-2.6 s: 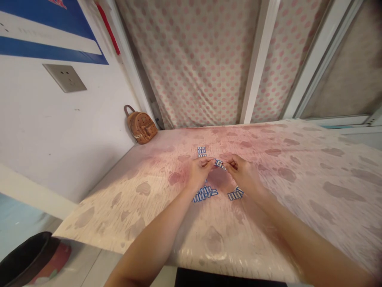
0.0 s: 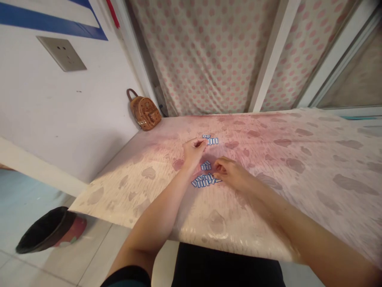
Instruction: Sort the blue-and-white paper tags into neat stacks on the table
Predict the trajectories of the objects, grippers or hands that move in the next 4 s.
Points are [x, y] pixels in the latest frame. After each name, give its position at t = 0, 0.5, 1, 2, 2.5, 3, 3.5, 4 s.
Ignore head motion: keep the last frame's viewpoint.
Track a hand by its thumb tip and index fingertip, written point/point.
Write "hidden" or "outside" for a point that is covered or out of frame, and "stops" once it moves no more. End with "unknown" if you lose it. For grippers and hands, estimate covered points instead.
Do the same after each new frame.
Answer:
stack of blue-and-white paper tags: [213, 141] [213, 142] [221, 148] [227, 153] [228, 151] [224, 146] [210, 138] [212, 139]
blue-and-white paper tag: hidden [210, 179] [226, 152] hidden hidden hidden hidden hidden
left hand: [208, 141]/[210, 142] [209, 141]/[210, 143] [217, 147]/[218, 149] [223, 151]/[224, 152] [224, 149]/[223, 151] [217, 145]/[217, 146] [205, 138]/[207, 139] [206, 140]/[208, 139]
right hand: [216, 172]/[216, 171] [217, 176]/[216, 176] [233, 153]/[232, 157] [233, 153]/[234, 156] [229, 155]/[223, 149] [231, 151]/[229, 156] [210, 169]/[205, 168] [207, 171]/[206, 169]

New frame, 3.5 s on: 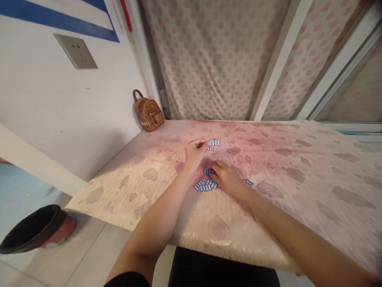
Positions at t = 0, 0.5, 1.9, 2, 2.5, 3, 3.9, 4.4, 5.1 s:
stack of blue-and-white paper tags: [215, 143] [216, 145] [220, 149] [221, 150] [228, 153] [231, 153] [232, 156] [230, 156] [209, 151]
blue-and-white paper tag: [208, 171] [209, 172] [232, 157] [235, 155] [234, 153] hidden hidden hidden hidden
left hand: [210, 143]/[211, 144] [211, 144]/[212, 144] [214, 148]/[216, 148] [215, 150]/[217, 150] [223, 152]/[225, 154] [226, 153]/[227, 154] [227, 153]/[228, 155] [226, 154]/[226, 155] [207, 151]/[204, 153]
right hand: [213, 173]/[207, 172] [210, 175]/[209, 174] [233, 159]/[231, 159] [237, 157]/[233, 157] [235, 155]/[232, 162] [233, 156]/[230, 164] [231, 159]/[227, 152] [236, 155]/[236, 160] [242, 153]/[239, 156]

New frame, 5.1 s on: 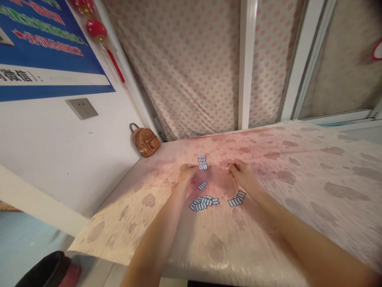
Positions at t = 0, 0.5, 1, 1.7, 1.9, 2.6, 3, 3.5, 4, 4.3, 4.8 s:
small stack of blue-and-white paper tags: [202, 186] [202, 186] [202, 186] [202, 186] [202, 186] [205, 181] [199, 170] [203, 170] [213, 173] [210, 173] [213, 173]
blue-and-white paper tag: hidden hidden hidden hidden hidden hidden [204, 204] [216, 177] [221, 170] [216, 170] hidden
right hand: [230, 165]/[228, 168] [228, 166]/[227, 169] [228, 167]/[226, 170] [231, 165]/[229, 168] [230, 167]/[227, 169] [206, 196]/[203, 197] [201, 207]/[201, 205] [219, 181]/[218, 184] [223, 173]/[219, 175] [221, 172]/[220, 172] [221, 173]/[224, 176]

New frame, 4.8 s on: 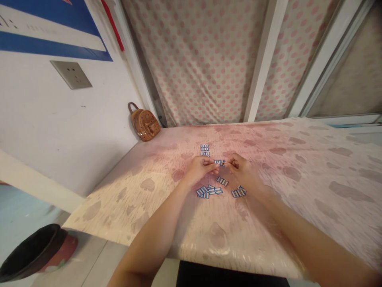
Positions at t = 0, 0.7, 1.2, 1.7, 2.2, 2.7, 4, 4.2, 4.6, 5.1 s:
small stack of blue-and-white paper tags: [219, 163] [221, 162] [221, 162] [213, 158] [215, 159] [221, 161] [214, 156] stops
blue-and-white paper tag: [223, 182] [223, 182] [223, 182] [221, 180] [220, 170] [223, 161] hidden hidden hidden hidden
narrow blue-and-white paper tag: hidden hidden hidden hidden [218, 189] [218, 189] [212, 187] [216, 182] [224, 173] [228, 174]
narrow blue-and-white paper tag: hidden hidden hidden hidden hidden hidden [212, 191] [216, 183] [219, 179] [219, 179]
left hand: [223, 165]/[218, 167] [224, 165]/[220, 168] [221, 163]/[218, 166] [209, 158]/[210, 160] [211, 158]/[211, 161] [218, 161]/[217, 164] [210, 157]/[211, 159] stops
right hand: [226, 163]/[229, 167] [224, 164]/[225, 161] [224, 164]/[225, 166] [225, 182]/[227, 180] [227, 170]/[224, 167] [229, 162]/[231, 165] [220, 190]/[222, 189] [224, 184]/[224, 185] [229, 171]/[228, 175] [206, 194]/[200, 192]

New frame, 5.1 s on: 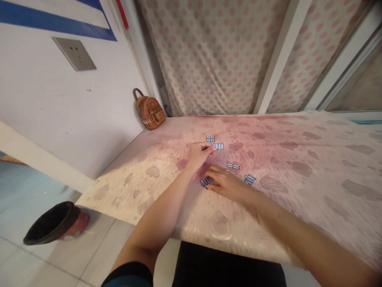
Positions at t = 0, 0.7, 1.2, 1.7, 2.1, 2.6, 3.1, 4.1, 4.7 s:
small stack of blue-and-white paper tags: [218, 147] [220, 148] [225, 153] [228, 156] [230, 155] [224, 152] [224, 153] [227, 151] [230, 151]
blue-and-white paper tag: [208, 181] [227, 161] [231, 155] hidden hidden hidden hidden hidden hidden
blue-and-white paper tag: [251, 179] [251, 179] [251, 179] [251, 179] [251, 179] [251, 179] [249, 177] [236, 150] hidden
left hand: [214, 147]/[216, 149] [215, 149]/[217, 151] [224, 152]/[223, 156] [229, 156]/[227, 158] [227, 154]/[225, 158] [222, 152]/[221, 154] [220, 153]/[221, 155] [225, 151]/[225, 153] [227, 151]/[227, 154]
right hand: [210, 184]/[205, 181] [229, 161]/[231, 167] [236, 155]/[236, 158] [233, 155]/[234, 159] [230, 158]/[228, 149] [246, 163]/[247, 164] [246, 177]/[244, 176] [239, 151]/[241, 153] [236, 154]/[235, 150]

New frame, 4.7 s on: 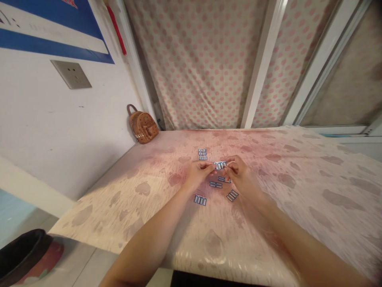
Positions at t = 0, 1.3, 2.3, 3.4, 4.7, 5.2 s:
small stack of blue-and-white paper tags: [220, 165] [220, 165] [220, 165] [219, 167] [204, 167] [206, 168]
left hand: [217, 165]/[217, 168] [218, 165]/[218, 168] [218, 166]/[218, 168] [216, 167]/[213, 167] [200, 168]/[196, 167] [210, 184]/[209, 181]
right hand: [225, 168]/[225, 163] [225, 164]/[230, 166] [223, 170]/[218, 160] [222, 168]/[225, 171] [228, 171]/[227, 172] [227, 180]/[227, 179]

